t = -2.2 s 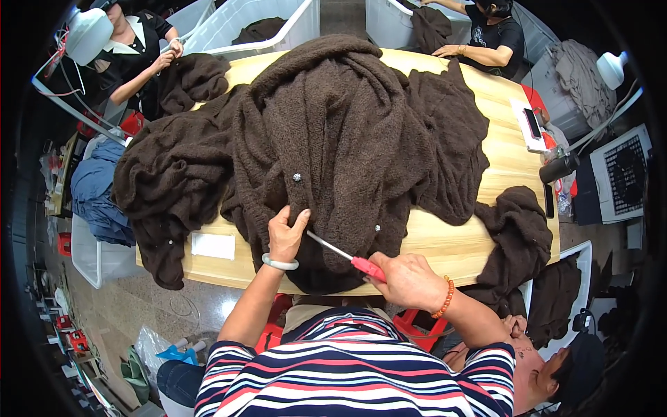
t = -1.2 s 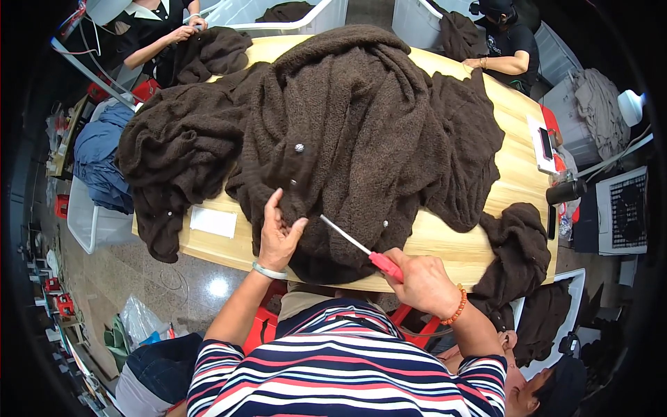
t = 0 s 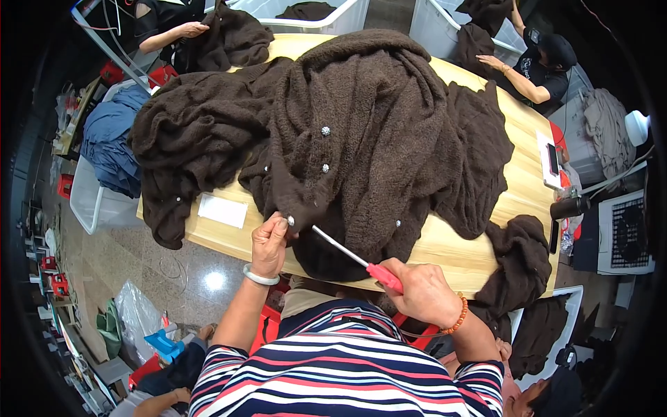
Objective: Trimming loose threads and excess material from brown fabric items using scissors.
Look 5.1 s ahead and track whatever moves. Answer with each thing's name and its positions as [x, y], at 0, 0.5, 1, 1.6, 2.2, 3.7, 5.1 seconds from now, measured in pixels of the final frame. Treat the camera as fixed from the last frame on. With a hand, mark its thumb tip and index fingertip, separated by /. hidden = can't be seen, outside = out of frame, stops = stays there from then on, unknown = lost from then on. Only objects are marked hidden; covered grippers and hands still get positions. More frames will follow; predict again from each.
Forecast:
red-handled air gun with metal nozzle: [375, 271] [392, 258] [383, 253] [373, 262] [385, 241] hidden hidden
brown knit cardigan: [356, 146] [351, 147] [352, 148] [348, 146] [351, 141] [486, 106] hidden
left hand: [283, 225]/[289, 216] [309, 198]/[318, 191] [306, 201]/[317, 200] [302, 209]/[299, 190] [311, 179]/[332, 173] [533, 234]/[540, 223] [397, 226]/[398, 221]
right hand: [385, 290]/[383, 272] [395, 274]/[396, 258] [387, 270]/[387, 253] [382, 280]/[381, 264] [386, 260]/[387, 243] [518, 213]/[524, 194] [443, 122]/[448, 121]

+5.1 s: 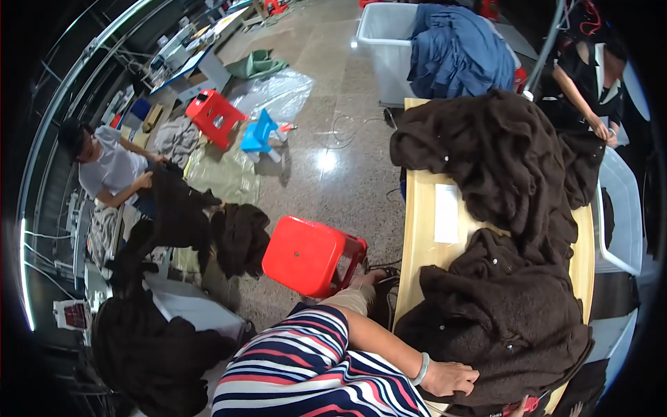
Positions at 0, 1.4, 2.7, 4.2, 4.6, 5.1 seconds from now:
red-handled air gun with metal nozzle: hidden outside [529, 402] [458, 382] [445, 388] [429, 366]
brown knit cardigan: [505, 328] [505, 328] [533, 324] [528, 337] [524, 334] [519, 338]
left hand: [455, 391]/[459, 392] [459, 376]/[491, 378] [513, 346]/[530, 340] [513, 343]/[518, 347] [483, 327]/[496, 325] [486, 329]/[486, 331]
right hand: [527, 395]/[526, 398] [487, 415]/[489, 413] [516, 404]/[529, 401] [446, 389]/[447, 389] [433, 389]/[443, 390] [416, 367]/[424, 369]

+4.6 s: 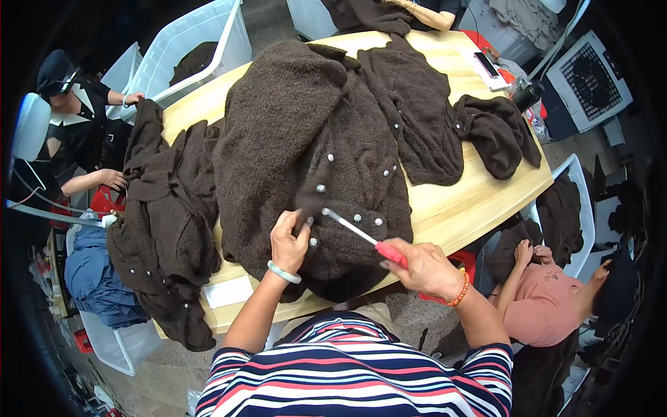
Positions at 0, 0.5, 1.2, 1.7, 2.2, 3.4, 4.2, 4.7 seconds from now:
red-handled air gun with metal nozzle: [382, 248] [362, 283] [393, 243] [225, 163] [302, 81] [277, 63] [449, 179] [401, 244]
brown knit cardigan: [302, 156] [306, 165] [286, 169] [268, 182] [264, 185] [294, 156] [339, 156] [346, 164]
left hand: [307, 224]/[301, 209] [309, 220]/[311, 217] [336, 213]/[337, 207] [283, 254]/[277, 250] [283, 267]/[274, 257] [338, 167]/[330, 157] [350, 226]/[340, 198] [351, 188]/[348, 190]
right hand: [386, 265]/[386, 247] [366, 300]/[368, 284] [390, 262]/[391, 242] [239, 197]/[236, 152] [300, 115]/[297, 80] [287, 79]/[290, 67] [440, 190]/[446, 182] [402, 261]/[403, 244]

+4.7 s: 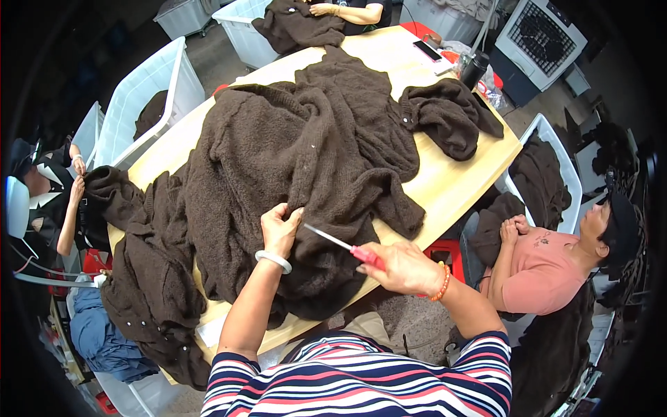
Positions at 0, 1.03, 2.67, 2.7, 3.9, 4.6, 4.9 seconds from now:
red-handled air gun with metal nozzle: [359, 252] [346, 235] [351, 201] [355, 195] [367, 258] [398, 286] [360, 288]
brown knit cardigan: [292, 188] [299, 181] [303, 173] [304, 173] [297, 180] [285, 194] [310, 192]
left hand: [303, 210]/[301, 211] [293, 202]/[295, 198] [303, 163]/[304, 162] [304, 164]/[305, 162] [305, 210]/[303, 210] [225, 221]/[222, 210] [318, 286]/[299, 232]
right hand: [363, 269]/[362, 252] [353, 251]/[358, 239] [358, 212]/[362, 205] [358, 210]/[363, 203] [369, 275]/[376, 263] [396, 302]/[401, 286] [364, 306]/[359, 289]

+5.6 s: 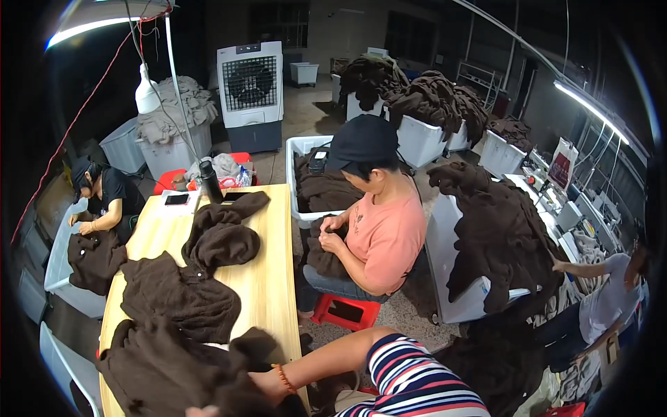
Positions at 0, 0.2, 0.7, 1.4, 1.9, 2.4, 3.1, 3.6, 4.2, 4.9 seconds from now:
red-handled air gun with metal nozzle: hidden hidden hidden [288, 280] [271, 281] [236, 339] [259, 324] [227, 370] [182, 315] [193, 369]
brown knit cardigan: [188, 375] [212, 375] [233, 213] [234, 231] stops
brown knit cardigan: [179, 297] [179, 297] [179, 297] [168, 290] [107, 294] [149, 385] [149, 368] [151, 375] [163, 395] [178, 404]
left hand: outside/[204, 408] outside/[267, 405] [238, 280]/[230, 243] [226, 322]/[205, 307] [74, 305]/[71, 298] outside [163, 371]/[165, 366] [180, 382]/[188, 381] unknown
right hand: [240, 392]/[222, 405] [246, 332]/[228, 342] [250, 213]/[235, 191] [292, 289]/[287, 278] [274, 291]/[266, 278] [246, 347]/[232, 335] [265, 333]/[253, 319] [239, 373]/[226, 367] [201, 318]/[179, 317] [204, 376]/[190, 367]

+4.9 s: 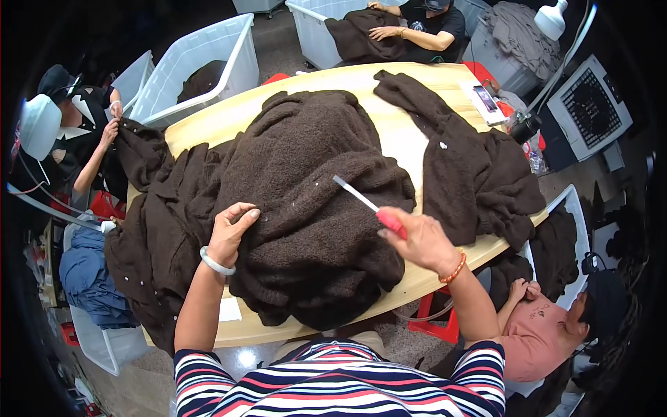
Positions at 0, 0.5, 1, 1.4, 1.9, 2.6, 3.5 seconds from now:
red-handled air gun with metal nozzle: [384, 216] [317, 269] [314, 271] [347, 260] [343, 259] [366, 242] [359, 249]
brown knit cardigan: [318, 203] [319, 203] [317, 201] [313, 204] [318, 200] [325, 197] [329, 194]
left hand: [257, 214]/[258, 210] [257, 227]/[257, 218] [253, 225]/[255, 215] [263, 197]/[269, 188] [287, 210]/[285, 208] [314, 189]/[313, 183] [309, 193]/[309, 191]
right hand: [383, 233]/[383, 211] [325, 283]/[326, 263] [322, 285]/[326, 267] [347, 276]/[349, 256] [348, 272]/[352, 258] [366, 258]/[368, 240] [363, 263]/[368, 249]

